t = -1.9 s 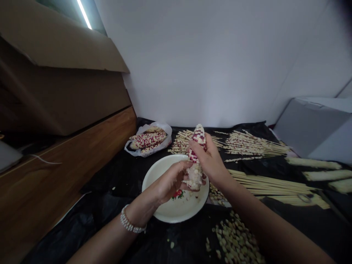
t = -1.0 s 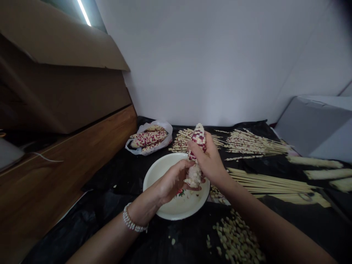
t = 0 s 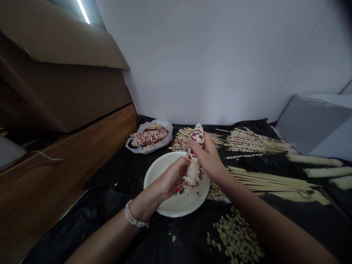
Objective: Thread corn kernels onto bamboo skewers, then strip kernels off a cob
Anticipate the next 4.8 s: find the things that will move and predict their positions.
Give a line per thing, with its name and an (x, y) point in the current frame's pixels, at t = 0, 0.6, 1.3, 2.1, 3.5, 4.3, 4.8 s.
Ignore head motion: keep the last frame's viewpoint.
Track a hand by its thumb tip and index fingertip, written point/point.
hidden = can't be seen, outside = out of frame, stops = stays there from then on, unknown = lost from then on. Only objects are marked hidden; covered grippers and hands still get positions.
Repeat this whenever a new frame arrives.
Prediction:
left hand: (191, 163)/(200, 167) (192, 166)/(200, 168) (192, 169)/(200, 167) (190, 160)/(200, 163) (186, 162)/(190, 165) (189, 161)/(189, 162) (192, 157)/(194, 160)
right hand: (191, 141)/(193, 138) (189, 142)/(192, 139) (191, 140)/(192, 140) (191, 140)/(193, 137) (185, 146)/(191, 139) (190, 140)/(194, 136) (192, 139)/(196, 134)

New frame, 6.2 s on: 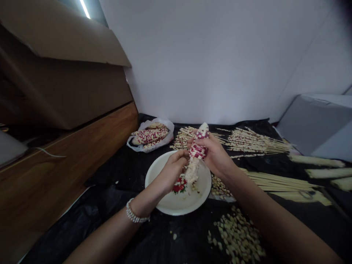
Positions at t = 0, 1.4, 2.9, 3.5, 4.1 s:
left hand: (189, 163)/(193, 158) (192, 159)/(195, 157) (191, 161)/(194, 157) (192, 161)/(196, 161) (192, 165)/(201, 161)

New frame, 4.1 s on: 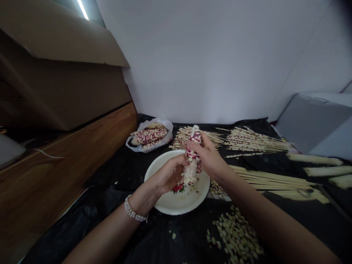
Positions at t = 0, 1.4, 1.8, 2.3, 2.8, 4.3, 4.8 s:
left hand: (190, 165)/(199, 161) (188, 161)/(192, 160) (187, 159)/(195, 157) (188, 157)/(197, 158) (187, 155)/(196, 158) (190, 167)/(196, 159) unknown
right hand: (187, 141)/(191, 139) (189, 140)/(192, 131) (190, 138)/(192, 133) (190, 137)/(192, 131) (190, 139)/(191, 133) stops

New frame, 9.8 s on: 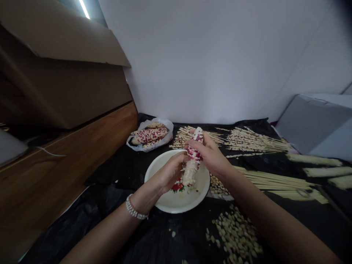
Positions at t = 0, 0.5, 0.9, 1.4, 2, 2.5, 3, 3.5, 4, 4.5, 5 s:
left hand: (190, 161)/(194, 159) (190, 162)/(193, 160) (193, 161)/(198, 158) (195, 164)/(198, 158) (188, 161)/(198, 160) (191, 162)/(198, 161) (195, 160)/(198, 159) (191, 172)/(196, 160) (197, 169)/(198, 160) (192, 157)/(198, 162) (190, 163)/(198, 164)
right hand: (189, 140)/(191, 133) (188, 142)/(190, 133) (188, 141)/(190, 133) (187, 141)/(191, 138) (186, 144)/(189, 142) (187, 143)/(189, 139) (186, 143)/(189, 139) (185, 145)/(188, 139) (185, 144)/(189, 141) (187, 141)/(187, 147) (185, 143)/(188, 146)

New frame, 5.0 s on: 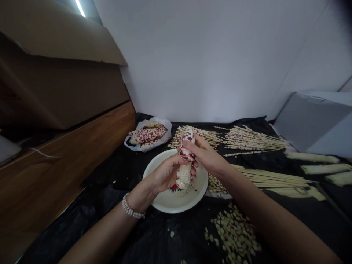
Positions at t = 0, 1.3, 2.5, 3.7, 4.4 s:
right hand: (183, 143)/(186, 145) (187, 137)/(192, 138) stops

